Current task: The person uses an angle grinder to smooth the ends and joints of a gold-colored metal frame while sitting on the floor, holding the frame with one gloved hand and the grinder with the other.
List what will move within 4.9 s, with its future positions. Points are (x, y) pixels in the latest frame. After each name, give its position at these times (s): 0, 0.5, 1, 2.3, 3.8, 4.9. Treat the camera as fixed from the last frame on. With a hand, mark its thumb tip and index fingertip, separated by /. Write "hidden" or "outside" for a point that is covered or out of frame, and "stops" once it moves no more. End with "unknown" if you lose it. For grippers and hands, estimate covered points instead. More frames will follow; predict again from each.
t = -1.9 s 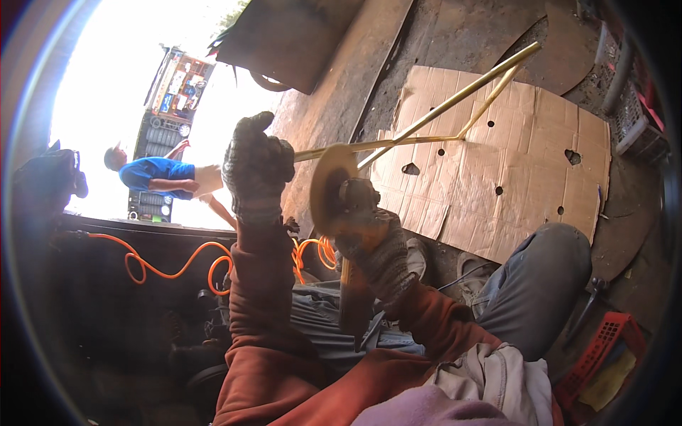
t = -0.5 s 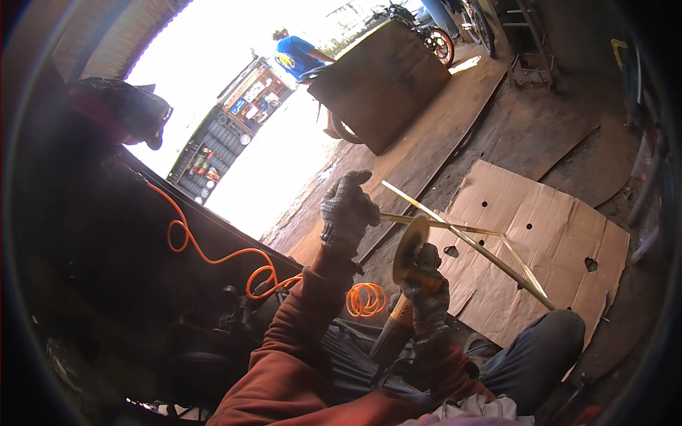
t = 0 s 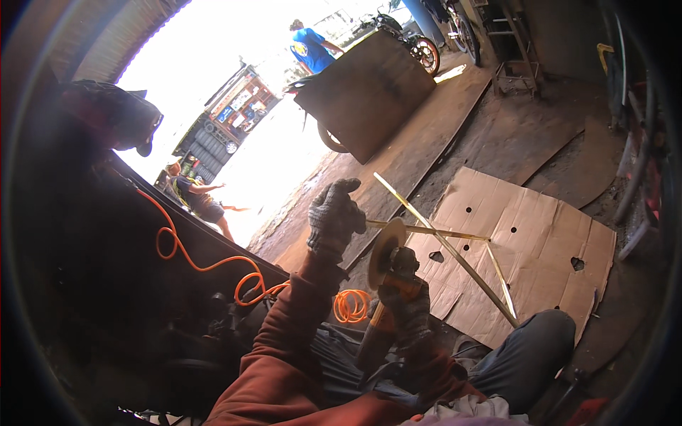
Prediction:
gold metal tube frame: (435, 231) (427, 230) (418, 232) (426, 222) (432, 219) (438, 222)
orange angle grinder: (390, 298) (408, 296) (418, 305) (415, 312) (432, 301) (422, 299)
left hand: (341, 185)/(353, 183) (349, 174)/(361, 176) (361, 155)/(370, 160) (359, 149)/(365, 152) (334, 143)/(347, 147) (357, 146)/(361, 150)
right hand: (379, 288)/(386, 282) (410, 284)/(415, 273) (432, 288)/(423, 274) (430, 297)/(424, 278) (449, 284)/(447, 266) (423, 283)/(426, 269)

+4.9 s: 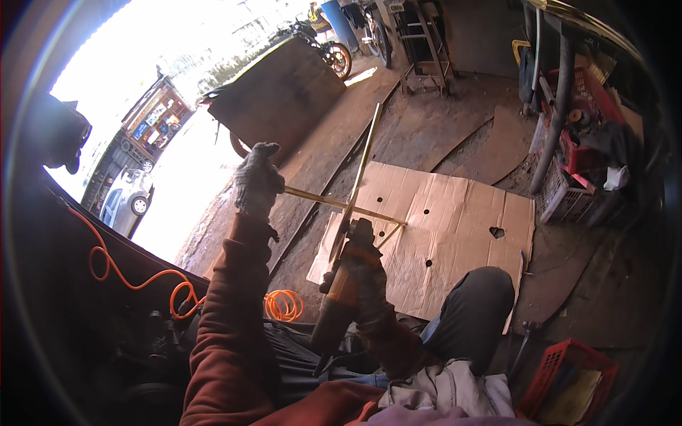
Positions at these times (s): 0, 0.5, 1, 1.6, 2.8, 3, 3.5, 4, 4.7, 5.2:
orange angle grinder: (347, 279) (321, 290) (317, 287) (311, 288) (315, 280) (318, 277) (313, 278) (333, 275) (339, 269) (329, 273)
left hand: (270, 145)/(273, 149) (262, 179)/(265, 170) (242, 192)/(251, 188) (239, 185)/(246, 183) (246, 184)/(250, 180) (247, 180)/(258, 171) (230, 185)/(248, 184) (246, 181)/(259, 177) (264, 176)/(277, 178) (242, 148)/(256, 146)
right hand: (345, 264)/(346, 251) (316, 277)/(315, 271) (306, 278)/(308, 270) (298, 284)/(308, 273) (305, 274)/(309, 266) (303, 276)/(308, 267) (300, 273)/(306, 264) (325, 268)/(338, 261) (330, 264)/(341, 256) (318, 271)/(327, 254)

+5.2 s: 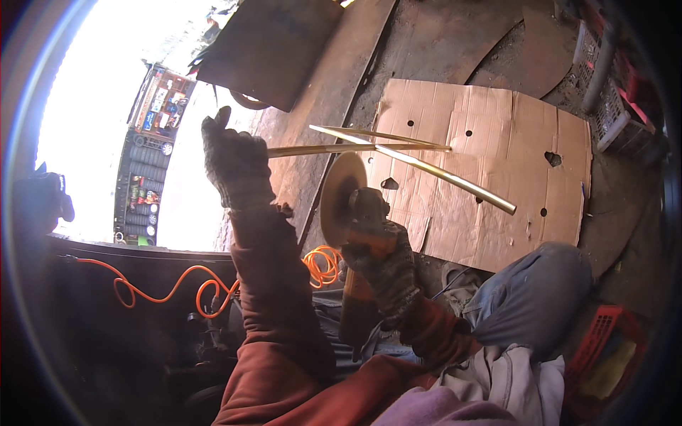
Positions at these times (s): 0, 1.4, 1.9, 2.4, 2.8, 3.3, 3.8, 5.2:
gold metal tube frame: (377, 147) (385, 159) (334, 171) (317, 175) (307, 176) (316, 189) (338, 262) (389, 165)
orange angle grinder: (363, 247) (425, 231) (472, 238) (469, 224) (465, 218) (498, 213) (602, 321) (418, 251)
left hand: (218, 115)/(237, 105) (254, 136)/(278, 123) (232, 101)/(266, 103) (260, 107)/(307, 104) (278, 111)/(303, 100) (243, 98)/(267, 89) (126, 206)/(138, 172) (247, 24)/(272, 18)
right hand: (350, 244)/(357, 224) (420, 212)/(433, 194) (455, 262)/(472, 214) (458, 257)/(473, 202) (450, 250)/(469, 194) (477, 222)/(496, 191) (616, 292)/(603, 277) (402, 272)/(424, 222)

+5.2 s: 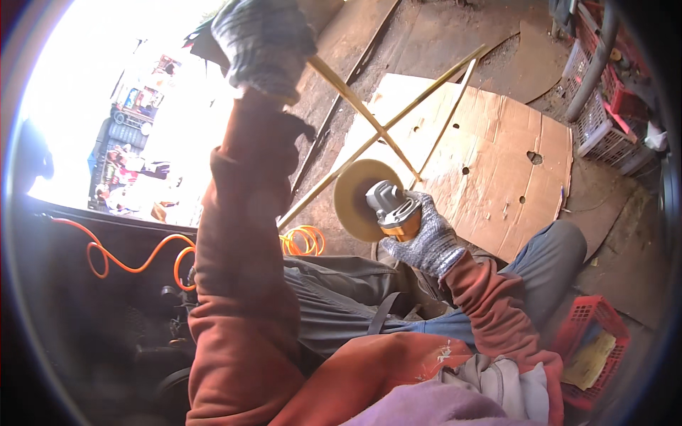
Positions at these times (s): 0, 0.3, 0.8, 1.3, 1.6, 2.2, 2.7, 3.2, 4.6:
gold metal tube frame: (382, 131) (378, 134) (372, 151) (352, 157) (343, 162) (346, 137) (349, 103) (372, 131) (404, 134)
orange angle grinder: (401, 224) (398, 216) (404, 219) (417, 200) (406, 205) (465, 222) (511, 266) (440, 291) (392, 226)
left hand: outside outside outside outside outside (341, 90)/(324, 67) (282, 133)/(276, 138) (266, 104)/(263, 101) (253, 34)/(263, 35)
right hand: (385, 244)/(406, 195) (382, 237)/(402, 187) (387, 244)/(410, 189) (398, 233)/(427, 175) (387, 239)/(421, 180) (451, 234)/(472, 193) (493, 268)/(500, 226) (438, 275)/(432, 245) (384, 210)/(387, 191)

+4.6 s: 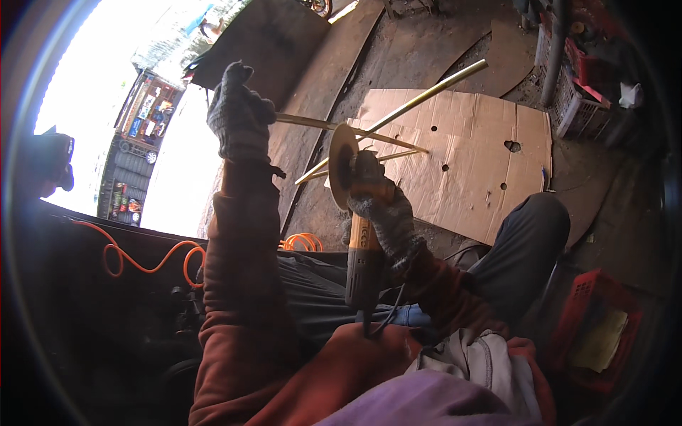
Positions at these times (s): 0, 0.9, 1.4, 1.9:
gold metal tube frame: (365, 133) (381, 138) stops
left hand: (238, 66)/(246, 66) (228, 86)/(254, 83) (229, 88)/(254, 78) (236, 78)/(264, 71)

